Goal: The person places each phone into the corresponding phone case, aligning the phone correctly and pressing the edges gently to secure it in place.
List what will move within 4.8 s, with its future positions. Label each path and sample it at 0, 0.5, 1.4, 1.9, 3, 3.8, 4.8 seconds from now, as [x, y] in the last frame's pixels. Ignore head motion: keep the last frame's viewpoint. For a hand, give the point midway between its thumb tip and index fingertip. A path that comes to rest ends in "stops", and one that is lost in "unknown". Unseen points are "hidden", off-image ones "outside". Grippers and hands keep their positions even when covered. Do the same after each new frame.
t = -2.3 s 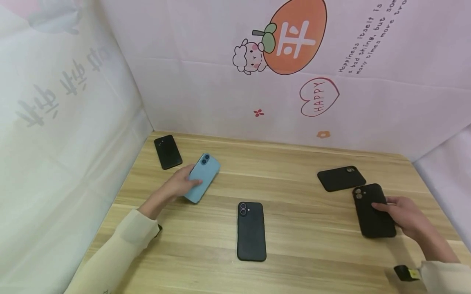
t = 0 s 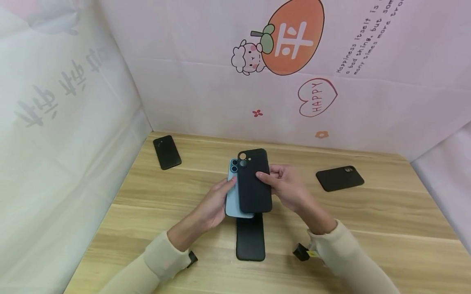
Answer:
light blue phone: [234, 191] [242, 212] [242, 214] [244, 222] [252, 198] stops
black phone case: [255, 180] [245, 181] [243, 184] [250, 192] stops
left hand: [244, 176] [246, 177] [247, 178] [255, 186] [257, 193] stops
right hand: [260, 173] [251, 174] [266, 166] [260, 160] [256, 166] [261, 166] [265, 170]

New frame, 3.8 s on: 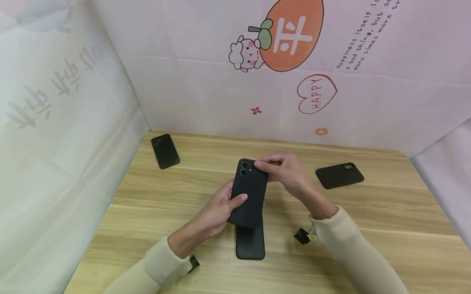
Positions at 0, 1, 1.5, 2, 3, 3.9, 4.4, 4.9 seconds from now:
left hand: [254, 187] [255, 189] [255, 187] [257, 192] [250, 182] [248, 182] [244, 178] [242, 178]
right hand: [260, 165] [264, 168] [260, 165] [254, 166] [260, 167] [261, 184] [257, 191] [258, 198]

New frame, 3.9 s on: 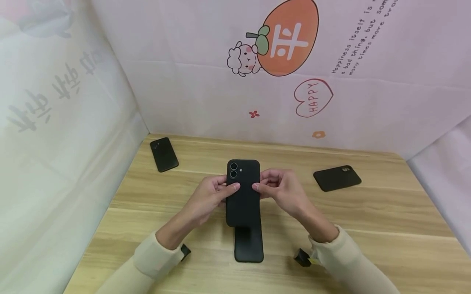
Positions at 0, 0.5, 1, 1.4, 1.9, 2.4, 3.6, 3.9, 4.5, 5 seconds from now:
light blue phone: [243, 194] [239, 190] [239, 190] [247, 209] [247, 200] [245, 196] [241, 188] [241, 188] [240, 188] [244, 199]
black phone case: [243, 194] [239, 190] [239, 190] [247, 209] [247, 200] [245, 196] [241, 188] [241, 188] [240, 188] [244, 199]
left hand: [246, 184] [242, 180] [240, 180] [242, 193] [242, 191] [240, 188] [234, 183] [233, 181] [231, 181] [239, 187]
right hand: [259, 186] [255, 193] [256, 200] [265, 212] [270, 191] [276, 187] [267, 197] [265, 200] [265, 202] [270, 202]

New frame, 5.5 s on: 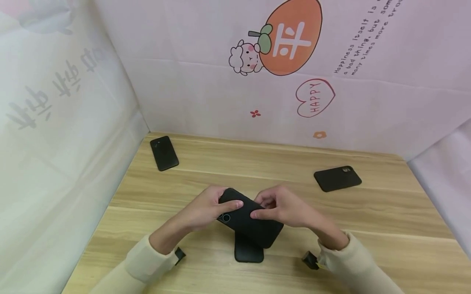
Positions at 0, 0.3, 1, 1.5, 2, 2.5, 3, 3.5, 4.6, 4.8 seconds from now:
light blue phone: [250, 218] [244, 220] [220, 223] [213, 230] [210, 234] stops
black phone case: [250, 218] [244, 220] [220, 223] [213, 230] [210, 234] stops
left hand: [247, 204] [243, 206] [217, 216] [210, 222] [208, 225] [205, 226] [202, 226] [201, 228] [159, 170] [163, 168]
right hand: [259, 215] [253, 219] [234, 226] [229, 231] [225, 234] [227, 229] [225, 229] [225, 229] [337, 192] [348, 190]

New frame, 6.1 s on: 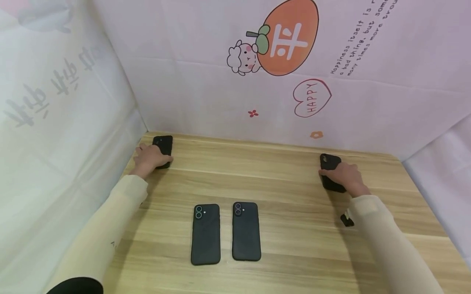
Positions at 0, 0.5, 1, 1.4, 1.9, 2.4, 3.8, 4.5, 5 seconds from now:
black phone: [163, 152] [165, 152] [165, 154] [166, 155] [174, 158] [186, 160] [229, 186] [237, 212] [237, 213]
black phone case: [333, 173] [334, 173] [332, 174] [333, 175] [332, 173] [317, 170] [249, 176] [240, 180] [239, 183]
left hand: [168, 158] [166, 155] [167, 153] [171, 153] [178, 152] [189, 153] [232, 171] [241, 173] [242, 174]
right hand: [337, 172] [338, 174] [334, 176] [337, 174] [338, 170] [321, 167] [254, 171] [245, 175] [248, 177]

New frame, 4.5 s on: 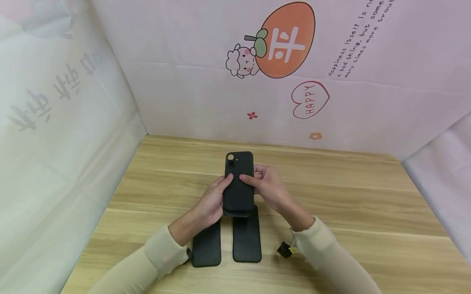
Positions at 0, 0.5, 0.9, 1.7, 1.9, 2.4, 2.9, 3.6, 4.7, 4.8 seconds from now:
black phone: [237, 212] [237, 214] [236, 215] [247, 199] [246, 200] [247, 203] [245, 200] stops
black phone case: [239, 181] [238, 183] [237, 186] [247, 199] [246, 200] [247, 203] [245, 200] stops
left hand: [240, 174] [241, 176] [241, 178] [253, 190] [253, 192] [254, 194] [252, 192] [250, 189] [247, 192] [246, 191]
right hand: [244, 176] [247, 178] [258, 176] [251, 168] [251, 170] [251, 171] [255, 171] [260, 175] [260, 180] [259, 183]

